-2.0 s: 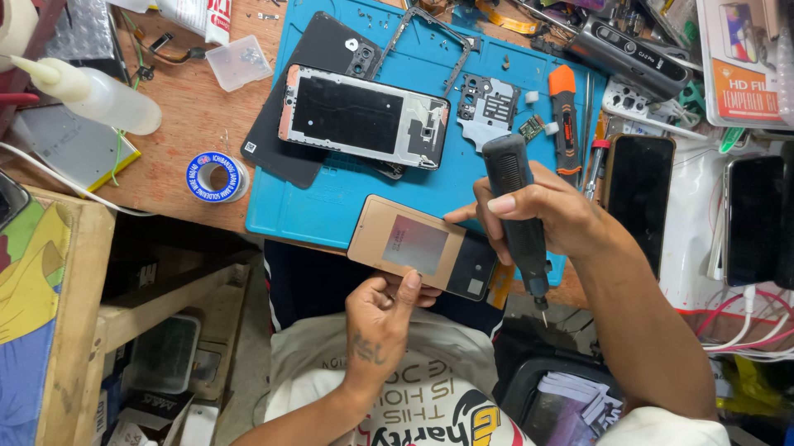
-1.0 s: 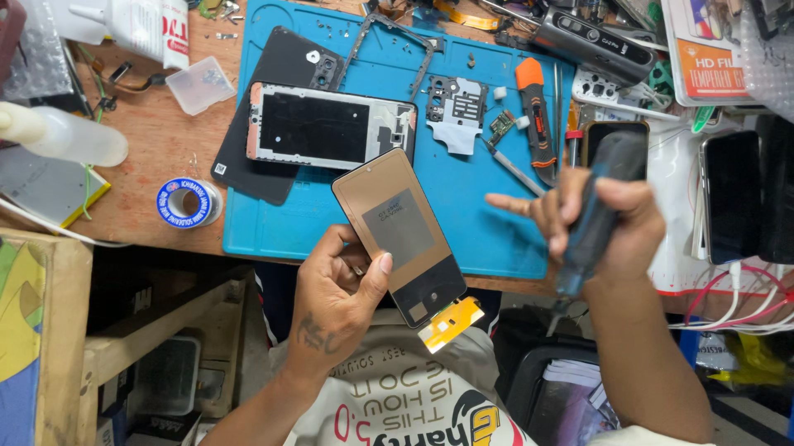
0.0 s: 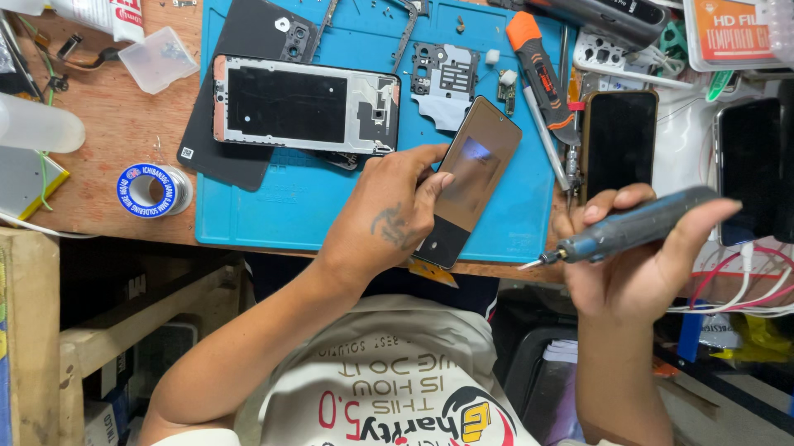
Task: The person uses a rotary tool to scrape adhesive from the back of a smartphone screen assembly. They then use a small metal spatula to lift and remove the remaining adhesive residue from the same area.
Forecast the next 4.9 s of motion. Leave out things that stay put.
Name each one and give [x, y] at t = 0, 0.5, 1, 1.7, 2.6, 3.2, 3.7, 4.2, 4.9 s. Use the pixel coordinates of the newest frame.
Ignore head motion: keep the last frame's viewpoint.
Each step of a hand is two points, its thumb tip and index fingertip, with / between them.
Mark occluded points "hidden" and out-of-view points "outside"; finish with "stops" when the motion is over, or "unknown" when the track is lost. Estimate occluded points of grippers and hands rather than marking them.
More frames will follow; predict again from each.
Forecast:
grey and blue rotary tool: [635, 227] [598, 272] [578, 278] [562, 288] [532, 303] [537, 299] [550, 293] [594, 275] [548, 290]
left hand: [446, 175]/[457, 155] [438, 189]/[434, 155] [460, 305]/[447, 212] [410, 256]/[420, 243] [415, 269]/[416, 251] [415, 268]/[416, 252] [414, 264]/[415, 248] stops
right hand: [719, 223]/[628, 226] [600, 290]/[597, 248] [571, 288]/[577, 254] [538, 295]/[562, 263] [502, 301]/[546, 285] [505, 295]/[548, 278] [525, 292]/[564, 269] [640, 293]/[602, 254] [526, 286]/[555, 267]

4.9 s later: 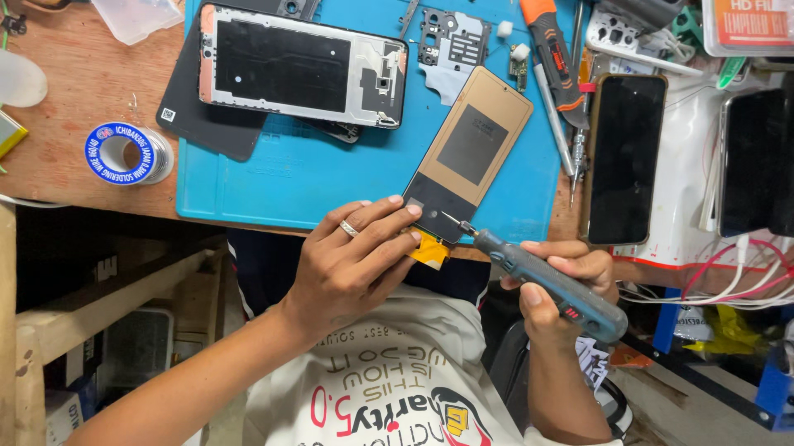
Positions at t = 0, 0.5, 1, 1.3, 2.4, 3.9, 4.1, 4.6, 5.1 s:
right hand: [528, 281]/[558, 262] [510, 284]/[545, 267] [512, 281]/[543, 265] stops

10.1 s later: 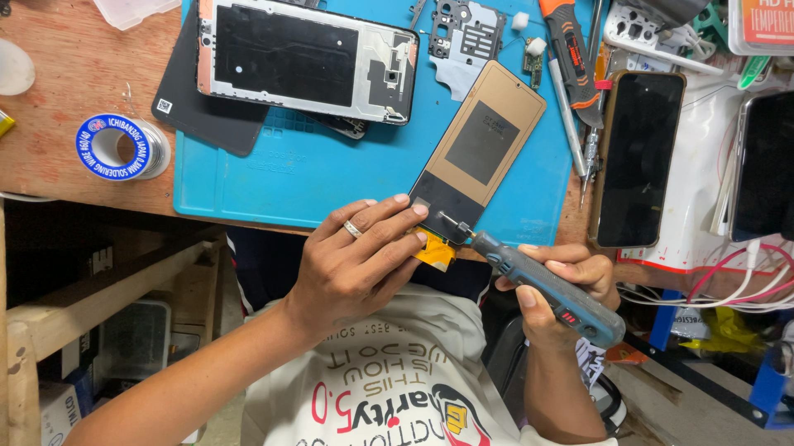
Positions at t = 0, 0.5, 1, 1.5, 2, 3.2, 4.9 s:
grey and blue rotary tool: [551, 291] [552, 291] [551, 291] [552, 291] [593, 243] [571, 225] [572, 225]
right hand: [526, 282]/[557, 264] [526, 278]/[559, 264] [525, 279]/[557, 264] [526, 282]/[558, 267] [591, 260]/[585, 224] [553, 223]/[566, 203] [553, 225]/[564, 212]

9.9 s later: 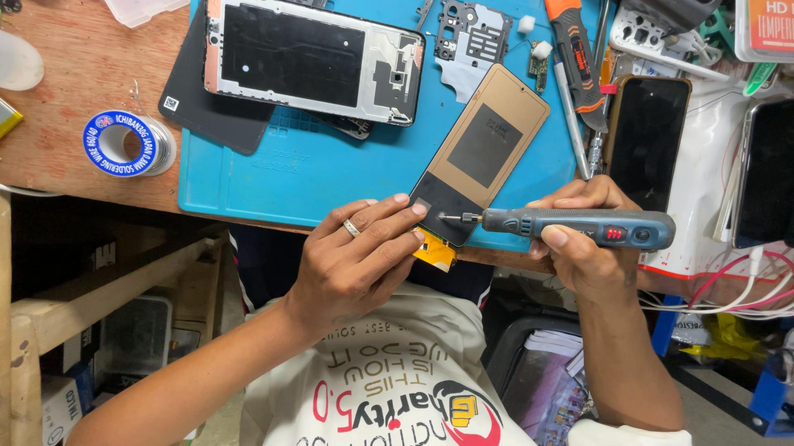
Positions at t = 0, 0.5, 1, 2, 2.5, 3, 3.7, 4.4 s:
copper-backed phone screen assembly: [478, 155] [477, 155] [477, 155] [478, 156] [478, 159] [478, 170] [452, 215] [420, 222]
grey and blue rotary tool: [574, 227] [574, 227] [575, 227] [576, 228] [601, 215] [640, 224] [623, 182] [604, 184]
left hand: [412, 248]/[414, 239] [411, 249]/[414, 239] [411, 247]/[413, 239] [412, 249]/[414, 241] [407, 290]/[403, 258] [436, 259]/[440, 265] [395, 291]/[400, 299] [357, 281]/[356, 288]
right hand: [555, 226]/[566, 206] [556, 226]/[565, 209] [556, 226]/[566, 211] [555, 228]/[566, 214] [598, 219]/[596, 210] [649, 243]/[635, 208] [644, 185]/[614, 177] [623, 180]/[599, 176]

